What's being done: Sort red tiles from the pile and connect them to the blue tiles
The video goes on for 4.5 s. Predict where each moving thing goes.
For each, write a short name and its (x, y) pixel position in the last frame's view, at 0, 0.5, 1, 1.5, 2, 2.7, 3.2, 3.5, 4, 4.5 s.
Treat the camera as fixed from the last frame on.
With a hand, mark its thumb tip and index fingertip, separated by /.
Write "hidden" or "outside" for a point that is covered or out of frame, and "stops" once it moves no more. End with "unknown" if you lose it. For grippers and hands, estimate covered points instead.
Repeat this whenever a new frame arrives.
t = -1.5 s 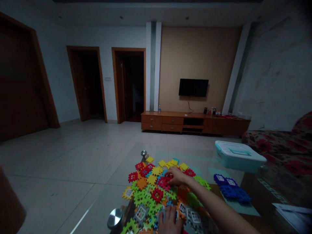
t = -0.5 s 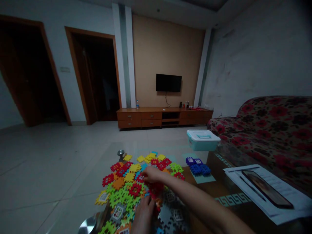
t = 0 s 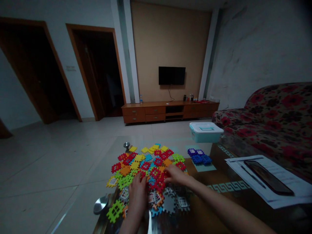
red gear-edged tile: (161, 177) (172, 174) (190, 178) (205, 169) (208, 179) (207, 181) (209, 179) (213, 171) (214, 168) (214, 168)
red gear-edged tile: hidden hidden hidden hidden (161, 180) (164, 178) (164, 178) (164, 178) (168, 172) (187, 169)
red window tile: (180, 167) (180, 167) (180, 167) (180, 167) (180, 167) (180, 167) (180, 167) (180, 167) (180, 165) (186, 163)
left hand: (143, 188)/(147, 178) (156, 175)/(156, 169) (155, 172)/(154, 170) (181, 170)/(182, 164) (186, 178)/(188, 173) (159, 184)/(160, 177) (160, 181)/(160, 176) (162, 183)/(162, 178) (167, 177)/(166, 172) (185, 174)/(187, 169)
right hand: (164, 182)/(165, 176) (172, 182)/(168, 168) (190, 185)/(184, 174) (204, 175)/(198, 163) (211, 186)/(201, 172) (210, 188)/(201, 179) (215, 186)/(203, 176) (217, 177)/(207, 170) (188, 168)/(179, 161) (195, 167)/(187, 157)

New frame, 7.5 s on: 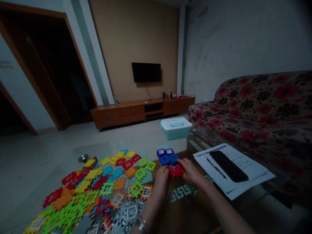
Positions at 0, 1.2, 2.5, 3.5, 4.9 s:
red open-frame tile: (53, 198) (53, 198) (48, 201) (171, 168) hidden
red gear-edged tile: (120, 162) (116, 166) (170, 160) (179, 165) hidden
left hand: (169, 177)/(173, 172) (114, 172)/(114, 165) (43, 201)/(41, 202) (167, 174)/(172, 169) unknown
right hand: (186, 173)/(175, 161) (165, 171)/(160, 163) (170, 166)/(165, 153) (186, 170)/(174, 160) (128, 180)/(120, 172)

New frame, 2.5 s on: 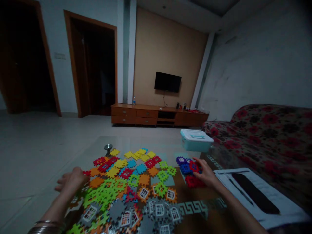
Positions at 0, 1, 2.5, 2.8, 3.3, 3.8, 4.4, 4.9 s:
red open-frame tile: (86, 174) (194, 175) hidden hidden hidden hidden hidden hidden
red gear-edged tile: (194, 167) (201, 175) hidden hidden hidden hidden hidden hidden
red gear-edged tile: hidden hidden (149, 168) (191, 176) (202, 175) (199, 176) hidden hidden
red gear-edged tile: (109, 163) (109, 163) hidden (115, 163) (196, 175) (196, 175) hidden hidden
left hand: (84, 172)/(82, 172) (191, 180)/(195, 176) unknown
right hand: (195, 173)/(190, 159) (209, 182)/(197, 168) (153, 176)/(146, 166) (194, 178)/(187, 161) (209, 182)/(200, 167) (208, 182)/(195, 169) (180, 173)/(172, 167) (159, 165)/(154, 161)

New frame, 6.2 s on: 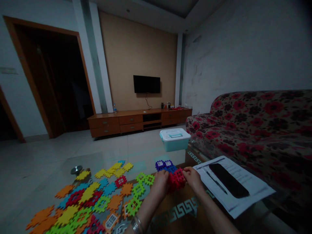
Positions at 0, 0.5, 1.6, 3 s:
red window tile: (179, 175) (179, 177) (174, 185) hidden
red window tile: (94, 198) (94, 198) hidden (176, 172)
left hand: (166, 183)/(169, 181) (160, 182)/(162, 178) (65, 206)/(67, 202) (158, 176)/(160, 171)
right hand: (183, 171)/(183, 172) (185, 175)/(182, 178) unknown

